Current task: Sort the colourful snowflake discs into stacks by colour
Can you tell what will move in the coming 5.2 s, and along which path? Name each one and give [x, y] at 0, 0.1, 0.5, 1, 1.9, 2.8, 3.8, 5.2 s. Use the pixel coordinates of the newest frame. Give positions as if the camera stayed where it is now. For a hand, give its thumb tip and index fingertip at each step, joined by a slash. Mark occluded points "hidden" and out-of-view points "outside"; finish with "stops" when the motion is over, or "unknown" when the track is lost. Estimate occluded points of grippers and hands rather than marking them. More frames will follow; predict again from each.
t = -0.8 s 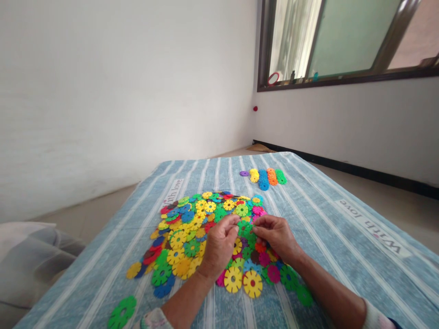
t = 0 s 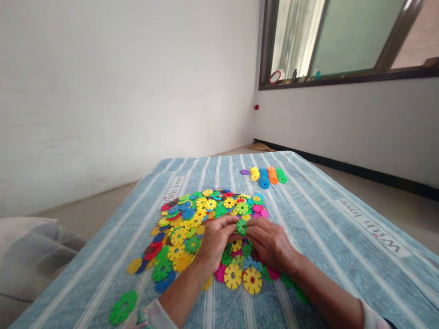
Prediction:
green snowflake disc: [241, 227] [242, 228] [243, 230] [245, 224] [254, 212] [281, 178] stops
left hand: [239, 225]/[241, 222] [240, 226]/[242, 222] [241, 229]/[245, 223] [245, 227]/[245, 224] [243, 224]/[243, 222] [240, 229]/[242, 232] stops
right hand: [251, 235]/[244, 240] [250, 237]/[245, 242] [251, 237]/[248, 243] [251, 229]/[247, 229] [257, 214]/[259, 210] [283, 180]/[283, 176] stops

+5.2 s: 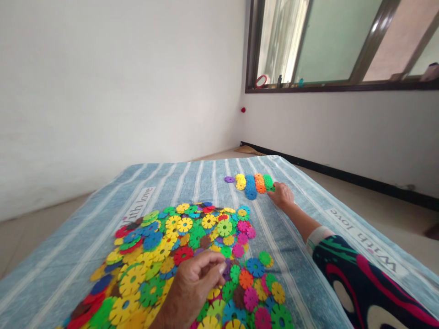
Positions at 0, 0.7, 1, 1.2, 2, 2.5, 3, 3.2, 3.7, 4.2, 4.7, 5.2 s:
left hand: [224, 265]/[227, 267] [228, 279]/[233, 290] [240, 299]/[237, 312] [243, 306]/[240, 320] [236, 296]/[232, 311] [228, 279]/[231, 290] [228, 274]/[232, 279] [226, 272]/[231, 277] [246, 302]/[239, 316] outside outside outside
right hand: [270, 191]/[272, 188] [250, 224]/[248, 219] [233, 256]/[227, 242] [232, 268]/[223, 260] [252, 251]/[249, 255] [255, 250]/[255, 257] [250, 271]/[249, 266] [252, 258]/[249, 260] [256, 249]/[254, 253] stops

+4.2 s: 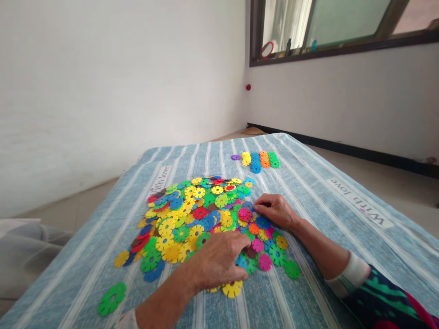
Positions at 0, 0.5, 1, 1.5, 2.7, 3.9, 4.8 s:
green snowflake disc: hidden hidden hidden hidden [258, 196] [256, 209] [246, 214]
left hand: [245, 273]/[249, 259] [232, 266]/[237, 262] [244, 271]/[240, 261] [240, 261]/[236, 258] [281, 293]/[286, 271] [237, 219]/[241, 222] [242, 220]/[245, 224]
right hand: [256, 207]/[254, 210] [256, 207]/[254, 211] [254, 207]/[252, 210] [255, 207]/[253, 210] [259, 194]/[264, 199] [258, 207]/[260, 207] [249, 218]/[248, 214]

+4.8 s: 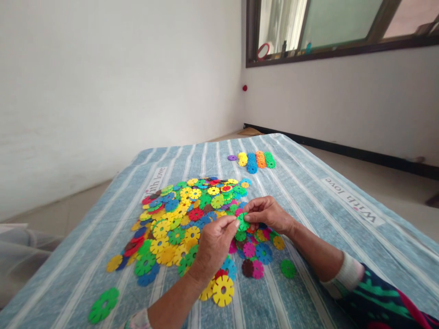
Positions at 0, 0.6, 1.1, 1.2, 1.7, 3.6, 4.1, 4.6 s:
green snowflake disc: [241, 215] [246, 208] [273, 167] stops
green snowflake disc: [242, 223] [247, 211] [273, 167] stops
left hand: [238, 221]/[241, 225] [237, 223]/[242, 222] [236, 227]/[243, 230] [236, 226]/[242, 233] [236, 226]/[243, 234] [237, 310]/[244, 306] unknown
right hand: [245, 219]/[244, 215] [248, 207]/[250, 205] [271, 166]/[275, 165] [270, 165]/[273, 164] [272, 167]/[272, 163] [254, 211]/[252, 213] stops

